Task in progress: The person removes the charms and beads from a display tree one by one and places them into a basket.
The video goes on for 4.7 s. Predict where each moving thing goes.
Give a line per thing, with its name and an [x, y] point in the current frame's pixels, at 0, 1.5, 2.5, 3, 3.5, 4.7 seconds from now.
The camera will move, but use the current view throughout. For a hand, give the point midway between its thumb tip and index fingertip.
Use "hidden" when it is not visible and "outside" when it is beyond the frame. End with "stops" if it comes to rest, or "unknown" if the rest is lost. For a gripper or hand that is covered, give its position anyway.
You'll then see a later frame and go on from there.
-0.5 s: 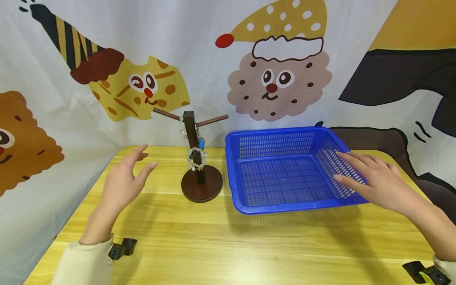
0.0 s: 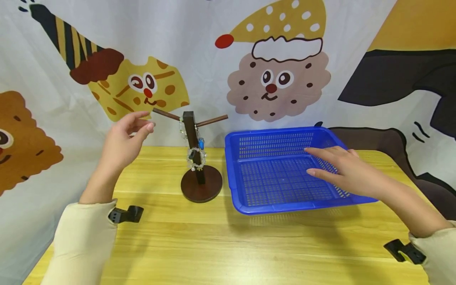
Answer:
pale bead bracelet: [196, 159] [196, 159] [195, 159] [196, 160] [197, 161] [209, 165]
left hand: [152, 118] [157, 109] stops
right hand: [309, 161] [214, 158] [199, 154] [199, 153] [198, 154] [209, 156]

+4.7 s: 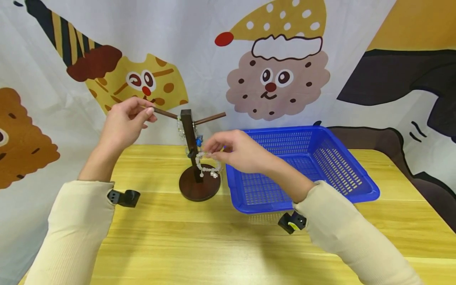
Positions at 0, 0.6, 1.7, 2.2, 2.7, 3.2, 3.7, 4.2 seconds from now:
pale bead bracelet: [208, 164] [236, 165] [259, 191] [255, 200] stops
right hand: [209, 155] [236, 156] [260, 186] [260, 182] [253, 171] [241, 156] [226, 153] [212, 149]

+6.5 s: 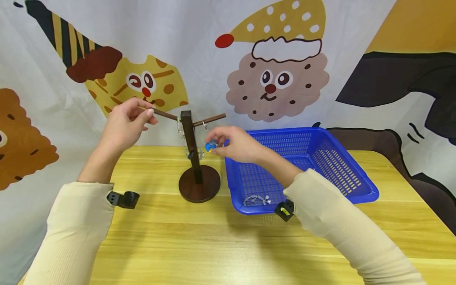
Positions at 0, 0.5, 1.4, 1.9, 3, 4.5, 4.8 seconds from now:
blue charm keychain: [211, 146] [218, 144] [227, 141] [232, 140] [256, 155] [268, 201] [268, 201]
right hand: [210, 149] [217, 146] [227, 143] [233, 141] [257, 158] [275, 190] [270, 183]

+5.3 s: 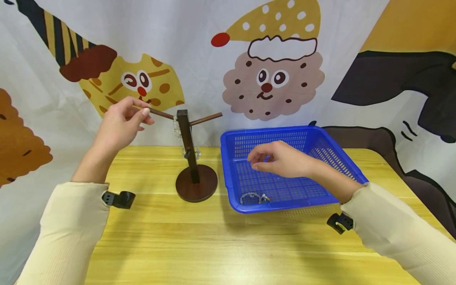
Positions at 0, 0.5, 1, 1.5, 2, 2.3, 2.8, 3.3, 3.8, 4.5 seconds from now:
left hand: [149, 109] [149, 110] [149, 109] [150, 109] [151, 108] [153, 114] [169, 143] [189, 157] [189, 156] [185, 156]
right hand: [252, 167] [241, 147] [234, 125] [223, 119] [223, 120] [224, 120] [224, 120] [224, 119] [225, 120] [229, 124]

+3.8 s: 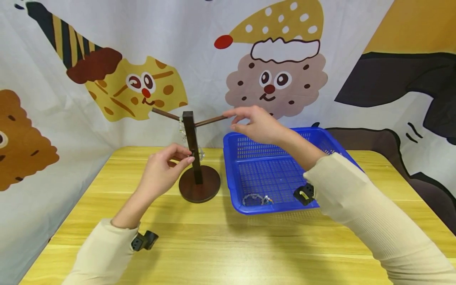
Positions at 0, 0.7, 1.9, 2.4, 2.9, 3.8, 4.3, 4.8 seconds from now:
dark wooden display tree: [196, 160] [199, 160] [204, 161] stops
pale bead bracelet with white charms: [201, 154] [205, 153] [212, 163] [213, 168] [213, 170] [212, 166] stops
left hand: [192, 157] [188, 157] [174, 144] [175, 139] stops
right hand: [228, 121] [232, 125] [209, 149] [194, 156] [189, 156] [204, 164] [211, 171] [210, 172]

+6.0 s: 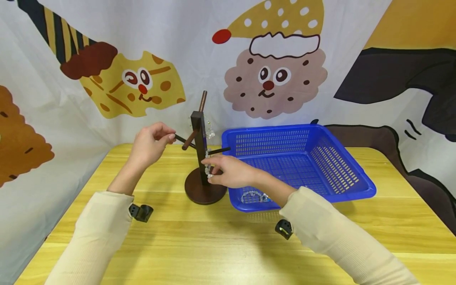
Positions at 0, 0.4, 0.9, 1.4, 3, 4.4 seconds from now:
pale bead bracelet with white charms: [209, 165] [209, 167] [209, 166] [214, 165] [247, 153] [284, 181]
right hand: [205, 171] [207, 170] [209, 167] [215, 162] [247, 149] [285, 179]

